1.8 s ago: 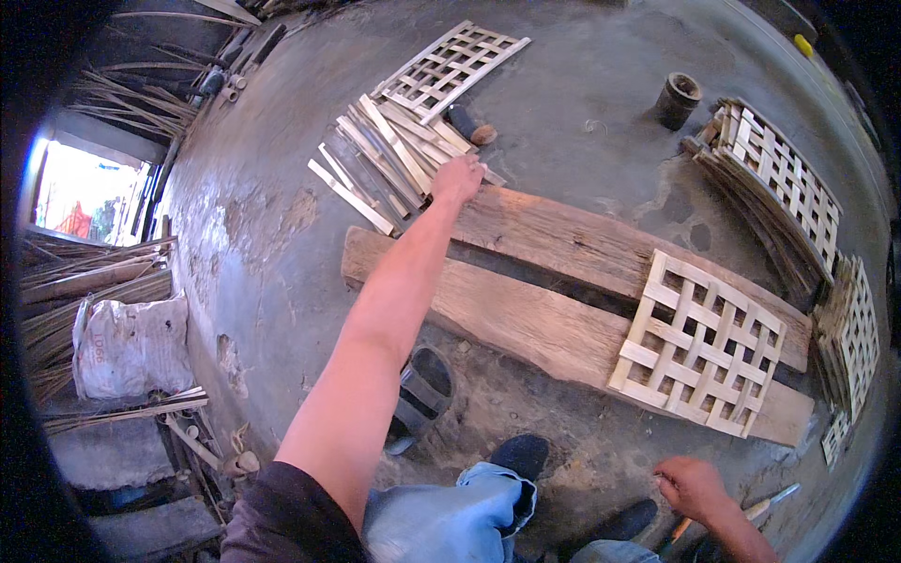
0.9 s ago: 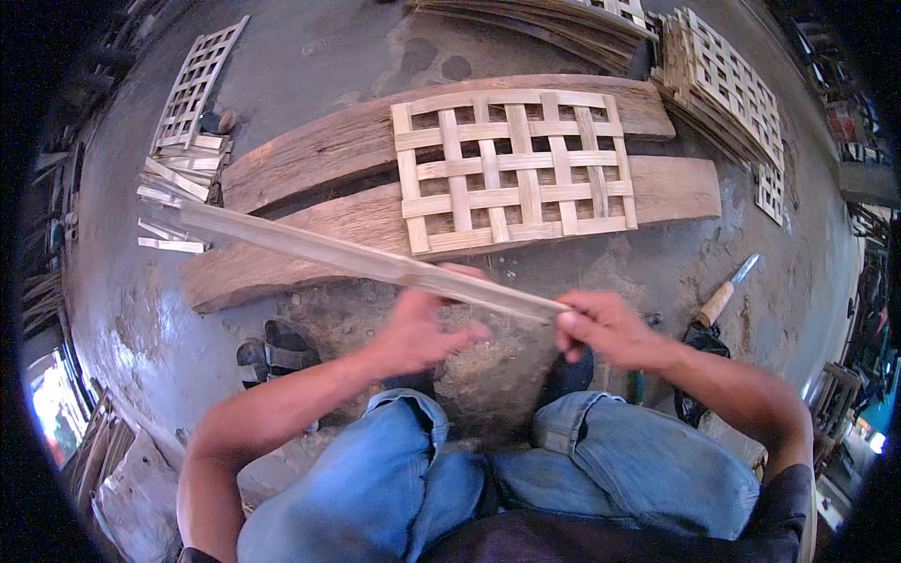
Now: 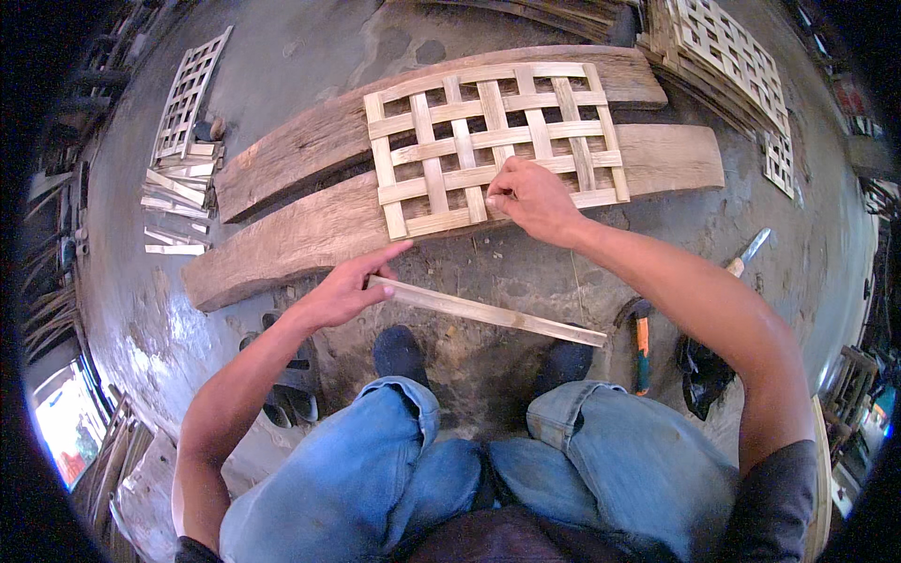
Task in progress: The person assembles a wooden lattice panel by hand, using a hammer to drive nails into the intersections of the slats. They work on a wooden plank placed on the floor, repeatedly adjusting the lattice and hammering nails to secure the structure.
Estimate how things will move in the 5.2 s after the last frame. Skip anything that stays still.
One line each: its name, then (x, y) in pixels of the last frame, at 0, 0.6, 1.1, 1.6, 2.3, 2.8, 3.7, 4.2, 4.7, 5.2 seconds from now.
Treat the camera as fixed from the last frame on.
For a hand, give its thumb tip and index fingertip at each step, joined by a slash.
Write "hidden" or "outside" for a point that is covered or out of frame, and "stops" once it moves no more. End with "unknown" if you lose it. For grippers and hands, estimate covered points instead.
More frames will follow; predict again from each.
pale bamboo strip: (486, 312) (503, 284) (481, 248) (378, 216) (507, 211) stops
left hand: (391, 292)/(405, 246) (385, 278)/(398, 249) (363, 263)/(369, 255) (374, 226)/(372, 208) (383, 242)/(383, 221) stops
right hand: (493, 204)/(500, 197) (636, 220)/(635, 221) (647, 174)/(643, 173) (645, 173)/(643, 170) (632, 180)/(632, 176) (632, 183)/(633, 178) (635, 190)/(632, 172) (635, 193)/(633, 171) (640, 191)/(635, 171) (644, 193)/(640, 170)

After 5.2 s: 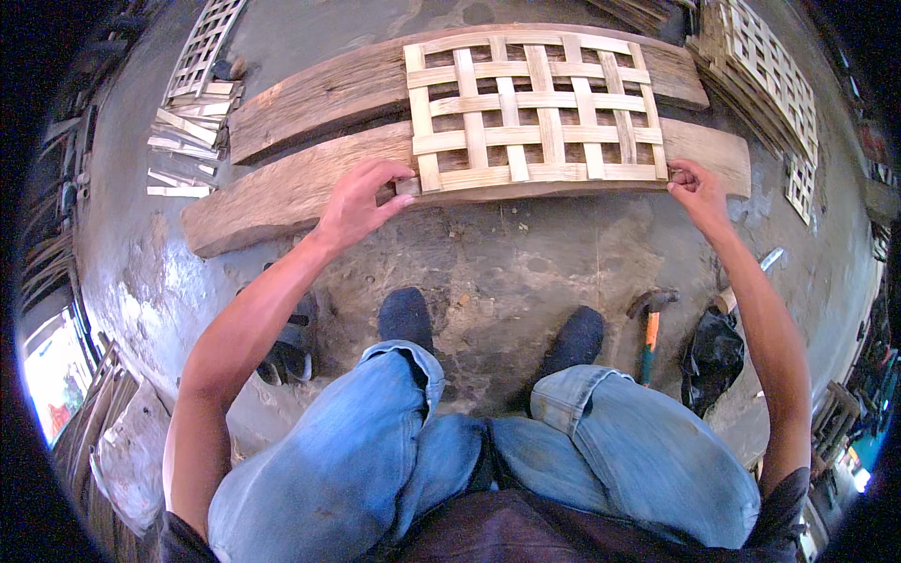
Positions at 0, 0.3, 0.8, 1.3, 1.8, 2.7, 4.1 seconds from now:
dark brown bamboo strip: (179, 191) (179, 191) (179, 191) (170, 193) (149, 96) (503, 319) (489, 307)
left hand: (406, 201)/(407, 175) (392, 190)/(388, 168) (202, 200)/(195, 204) (206, 203)/(196, 210) (172, 140)/(176, 129) (390, 296)/(410, 283) (402, 203)/(400, 181)
right hand: (671, 188)/(669, 164) (670, 186)/(681, 163) (702, 237)/(704, 217) (701, 273)/(701, 257) (670, 253)/(669, 238) (678, 202)/(679, 191) (672, 187)/(670, 167)

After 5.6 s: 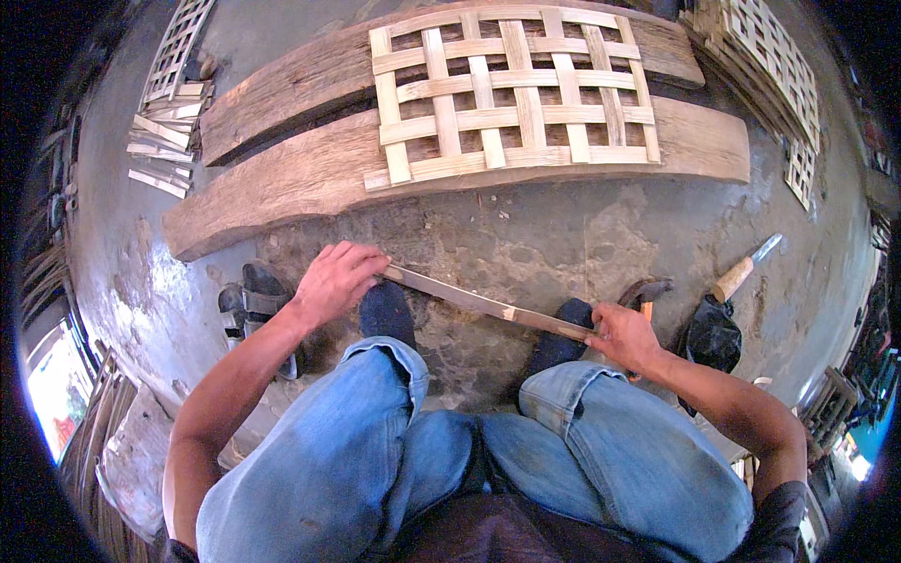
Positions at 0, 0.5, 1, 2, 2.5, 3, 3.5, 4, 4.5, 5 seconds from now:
woven bamboo lattice panel: (518, 89) (518, 89) (518, 89) (518, 89) (518, 89) (518, 89) (518, 89) (516, 80) (560, 35) outside
dark brown bamboo strip: (487, 305) (508, 230) (521, 159) (520, 161) (520, 160) (522, 274) stops
large knife with wooden handle: (746, 267) (746, 267) (746, 267) (746, 267) (746, 267) (746, 267) (746, 267) (754, 265) (790, 256) outside
left hand: (371, 286)/(384, 265) (372, 245)/(373, 214) (380, 195)/(372, 166) (380, 192)/(372, 165) (383, 191)/(375, 165) (374, 279)/(377, 256) (435, 186)/(436, 144) (457, 181)/(461, 149) (446, 86)/(448, 66) outside
right hand: (589, 340)/(598, 328) (668, 240)/(668, 234) (676, 151)/(673, 146) (665, 154)/(664, 151) (665, 154)/(665, 153) (650, 256)/(651, 252) (734, 290)/(740, 300) (724, 256)/(719, 265) (748, 266)/(752, 267) (680, 167)/(716, 81)

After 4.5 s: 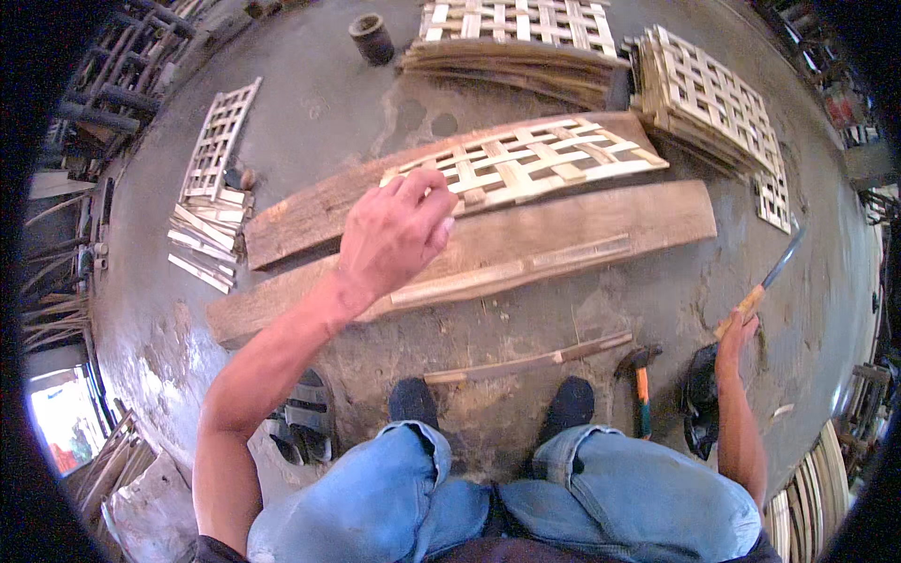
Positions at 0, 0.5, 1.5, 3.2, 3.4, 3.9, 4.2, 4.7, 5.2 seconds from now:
woven bamboo lattice panel: (524, 163) (488, 96) (487, 97) (483, 103) (483, 99) (480, 99) (484, 99) (477, 97) (484, 97)
large knife with wooden handle: (762, 286) (584, 122) (562, 122) (560, 99) (549, 111) (569, 92) (565, 119) (543, 119) (554, 77)
left hand: (445, 222)/(445, 206) (414, 78)/(413, 75) (414, 78)/(409, 76) (410, 81)/(406, 78) (409, 79)/(406, 77) (410, 78)/(409, 74) (386, 102)/(384, 87) (372, 118)/(365, 98) (371, 116)/(366, 96)
right hand: (739, 309)/(745, 308) (630, 249)/(645, 168) (644, 234)/(637, 145) (646, 226)/(637, 135) (639, 225)/(630, 134) (653, 217)/(648, 125) (642, 227)/(637, 146) (635, 221)/(629, 132) (646, 204)/(636, 109)

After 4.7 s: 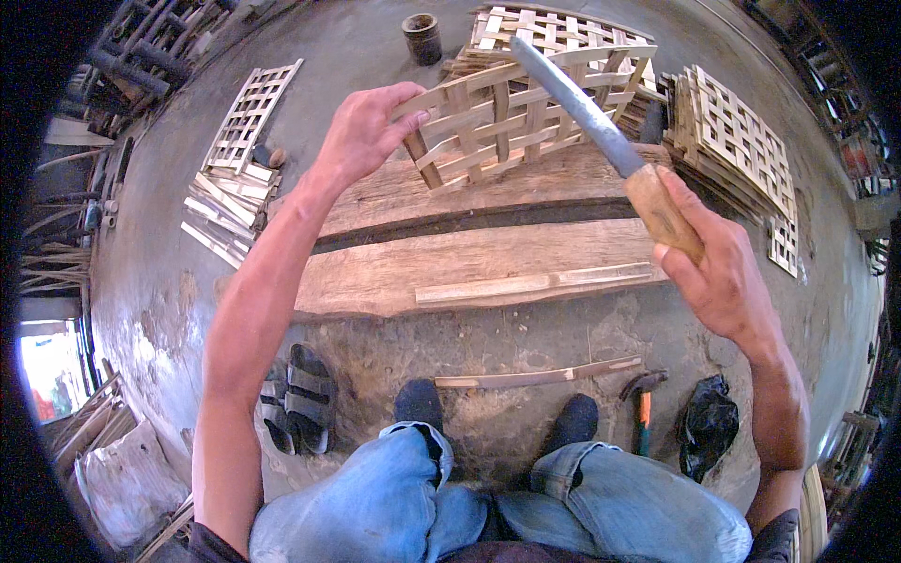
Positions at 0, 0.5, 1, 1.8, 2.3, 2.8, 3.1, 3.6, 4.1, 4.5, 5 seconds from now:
woven bamboo lattice panel: (524, 113) (529, 114) (527, 114) (529, 114) (523, 113) (523, 114) (537, 134) stops
large knife with wooden handle: (612, 145) (625, 109) (578, 136) (599, 100) (601, 131) (607, 118) (742, 164) (648, 165) (742, 216) (768, 298) (749, 324)
left hand: (428, 115)/(422, 95) (427, 113)/(423, 93) (430, 112)/(421, 92) (423, 119)/(418, 104) (420, 118)/(414, 106) (419, 117)/(414, 105) (431, 153)/(434, 137) (436, 143)/(432, 121) (428, 137)/(418, 108) (425, 132)/(418, 106) (415, 135)/(409, 117)
right hand: (670, 249)/(673, 167) (683, 234)/(683, 148) (653, 237)/(646, 153) (657, 215)/(656, 137) (661, 219)/(661, 146) (656, 226)/(660, 152) (726, 271)/(757, 217) (669, 298)/(692, 226) (718, 303)/(743, 264) (744, 329)/(760, 321) (726, 341)/(744, 338)

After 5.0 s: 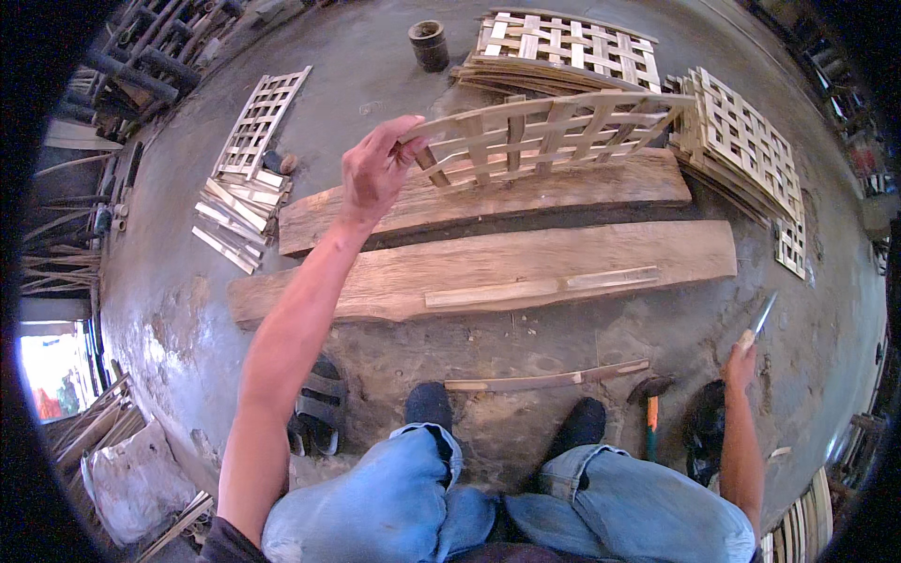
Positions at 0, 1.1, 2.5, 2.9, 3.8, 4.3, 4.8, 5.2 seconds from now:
woven bamboo lattice panel: (546, 135) (540, 235) (535, 224) stops
large knife with wooden handle: (756, 327) (734, 338) stops
left hand: (423, 143)/(417, 125) (421, 295)/(431, 285) (433, 306)/(421, 278) (430, 301)/(422, 275) (417, 300)/(408, 275) (419, 301)/(409, 276) (417, 333)/(415, 312) (455, 399)/(457, 379)
right hand: (733, 344)/(751, 341) (650, 277)/(645, 265) (651, 245)/(641, 234) (646, 248)/(642, 239) (641, 254)/(639, 243) (640, 253)/(640, 242) (645, 331)/(647, 320) (635, 381)/(629, 367)

